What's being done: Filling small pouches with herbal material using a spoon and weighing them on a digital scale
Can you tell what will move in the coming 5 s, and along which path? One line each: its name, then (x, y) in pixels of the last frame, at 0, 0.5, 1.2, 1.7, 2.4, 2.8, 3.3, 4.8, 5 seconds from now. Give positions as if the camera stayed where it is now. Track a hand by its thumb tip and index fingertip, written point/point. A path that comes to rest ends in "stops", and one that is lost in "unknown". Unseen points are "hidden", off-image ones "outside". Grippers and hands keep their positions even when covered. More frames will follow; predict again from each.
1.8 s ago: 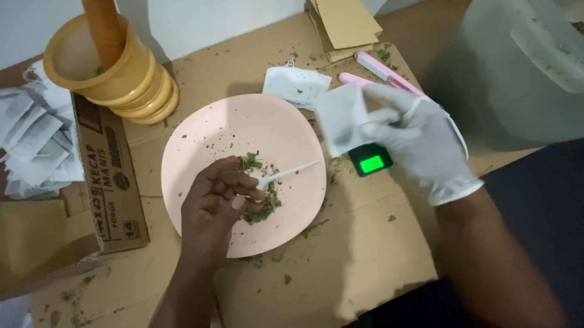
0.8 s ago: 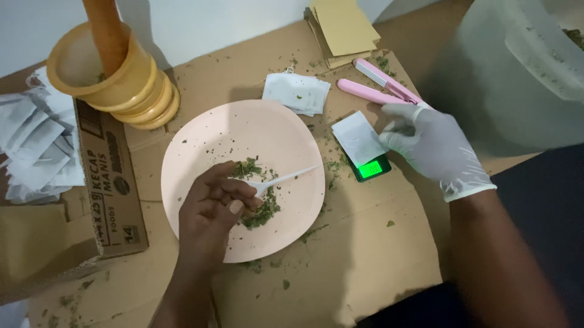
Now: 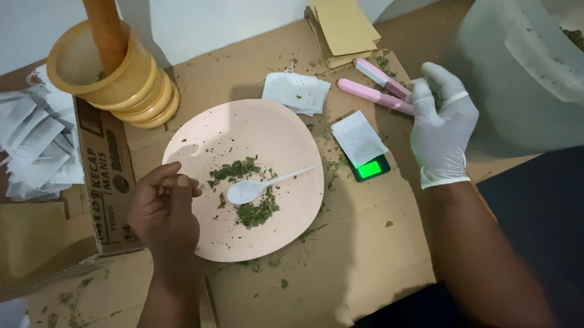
white herb-filled pouch: (359, 138) (359, 138) (359, 138) (359, 138) (355, 139) (355, 140) (361, 123) (201, 171) (205, 172)
white plastic spoon: (266, 183) (266, 183) (266, 183) (266, 183) (266, 183) (266, 183) hidden (260, 175) (253, 177)
left hand: (179, 178)/(179, 170) (180, 179)/(179, 169) (181, 180)/(180, 170) (181, 179)/(179, 169) (186, 180)/(184, 167) (188, 180)/(185, 169) (198, 180)/(193, 170) (186, 169)/(169, 154) (188, 168)/(176, 154)
right hand: (421, 85)/(424, 67) (427, 85)/(430, 65) (426, 86)/(429, 66) (423, 85)/(425, 67) (354, 122)/(353, 96) (352, 127)/(351, 96) (374, 105)/(376, 77) (295, 175)/(288, 163) (289, 170)/(285, 165)

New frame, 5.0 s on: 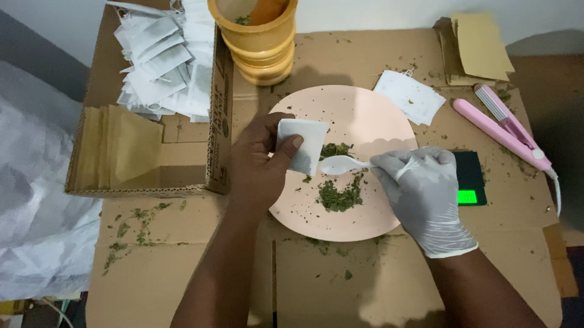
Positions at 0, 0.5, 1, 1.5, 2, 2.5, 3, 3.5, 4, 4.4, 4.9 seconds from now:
white herb-filled pouch: (305, 145) (310, 219) (308, 227) (307, 210) (307, 172) (309, 174) (311, 182) (323, 196) (328, 195) (332, 184) (330, 170)
white plastic spoon: (349, 165) (355, 166) (353, 183) (352, 178) (354, 172) (355, 174) (366, 166) (362, 169) (360, 170) (358, 164) (361, 158)
left hand: (298, 136)/(290, 119) (314, 203)/(316, 197) (313, 211)/(314, 204) (308, 195)/(310, 192) (298, 164)/(299, 153) (299, 164)/(302, 153) (302, 172)/(307, 161) (316, 184)/(324, 172) (321, 186)/(333, 161) (321, 175)/(333, 151) (319, 165)/(326, 146)
right hand: (378, 170)/(376, 164) (385, 168)/(384, 168) (384, 180)/(384, 183) (382, 181)/(378, 176) (386, 180)/(378, 171) (384, 180)/(376, 174) (398, 170)/(393, 166) (392, 173)/(391, 167) (391, 177)/(387, 168) (390, 167)/(389, 166) (396, 163)/(392, 162)

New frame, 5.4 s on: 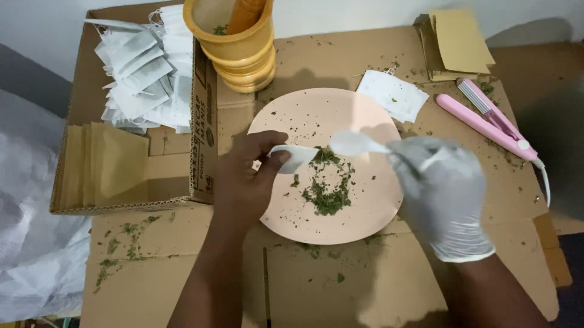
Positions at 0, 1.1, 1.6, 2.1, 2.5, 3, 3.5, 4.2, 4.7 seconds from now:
white herb-filled pouch: (295, 158) (293, 159) (294, 160) (300, 166) (318, 180) (325, 186) (325, 188) (322, 173) (317, 168)
white plastic spoon: (361, 144) (340, 176) (335, 189) (352, 163) (356, 150) (350, 155) (348, 155) (346, 155) (363, 139)
left hand: (283, 154)/(282, 140) (287, 154)/(280, 142) (286, 152)/(278, 141) (290, 159)/(290, 150) (314, 174)/(313, 159) (321, 178)/(317, 162) (321, 176)/(315, 160) (316, 170)/(312, 152) (306, 161)/(305, 154)
right hand: (394, 152)/(392, 143) (369, 177)/(365, 171) (367, 184)/(361, 179) (384, 164)/(378, 156) (392, 156)/(388, 146) (382, 159)/(380, 150) (381, 161)/(378, 150) (382, 158)/(377, 154) (395, 147)/(396, 137)

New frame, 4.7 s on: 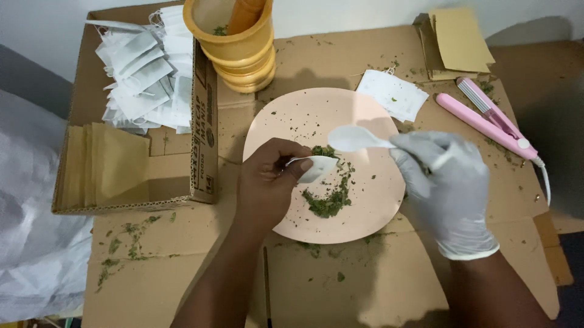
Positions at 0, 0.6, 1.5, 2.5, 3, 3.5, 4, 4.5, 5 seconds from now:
white herb-filled pouch: (317, 169) (308, 163) (339, 164) (334, 174) (337, 172) (335, 170) (336, 177) (334, 181) (323, 174)
white plastic spoon: (362, 139) (336, 178) (363, 177) stops
left hand: (306, 161)/(305, 155) (301, 156)/(293, 153) (293, 152)/(313, 153) (322, 176)/(316, 164) (326, 182)/(326, 161) (321, 172)/(323, 177) (334, 187)/(329, 166) (334, 191)/(326, 164) (319, 175)/(316, 165)
right hand: (394, 147)/(396, 137) (364, 184)/(359, 169) (352, 172)/(354, 164) (347, 176)/(343, 169) (344, 171)/(343, 163) (352, 171)/(348, 160) (355, 175)/(355, 160) (360, 170)/(358, 156) (472, 147)/(465, 124)

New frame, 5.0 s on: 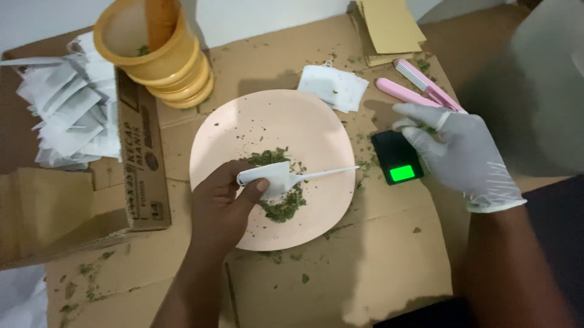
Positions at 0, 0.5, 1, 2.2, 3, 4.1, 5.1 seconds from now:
white herb-filled pouch: (268, 179) (262, 180) (260, 180) (265, 182) (272, 185) (397, 129) (394, 140)
left hand: (263, 182)/(260, 172) (260, 181)/(253, 176) (260, 182)/(253, 175) (262, 184)/(257, 177) (269, 193)/(264, 173) (260, 175)/(257, 162) (253, 171)/(251, 162)
right hand: (408, 129)/(399, 106) (404, 145)/(391, 128) (402, 143)/(388, 122) (336, 182)/(328, 153) (296, 190)/(291, 180) (414, 137)/(413, 139) (438, 124)/(426, 123)

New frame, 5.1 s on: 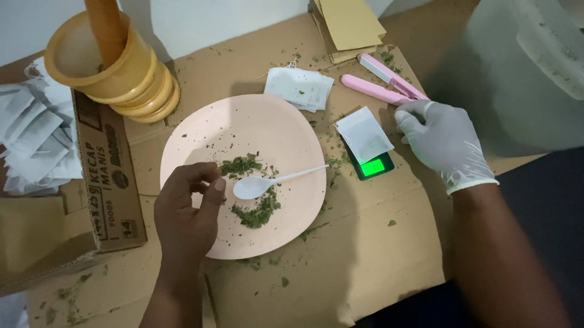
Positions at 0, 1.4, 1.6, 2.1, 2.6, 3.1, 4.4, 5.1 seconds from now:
right hand: (404, 115)/(394, 115) (400, 113)/(395, 110) (402, 112)/(396, 110) (401, 112)/(396, 110) (401, 111)/(395, 111) (399, 112)/(396, 111) (397, 111)/(397, 112) (383, 116)/(384, 112)

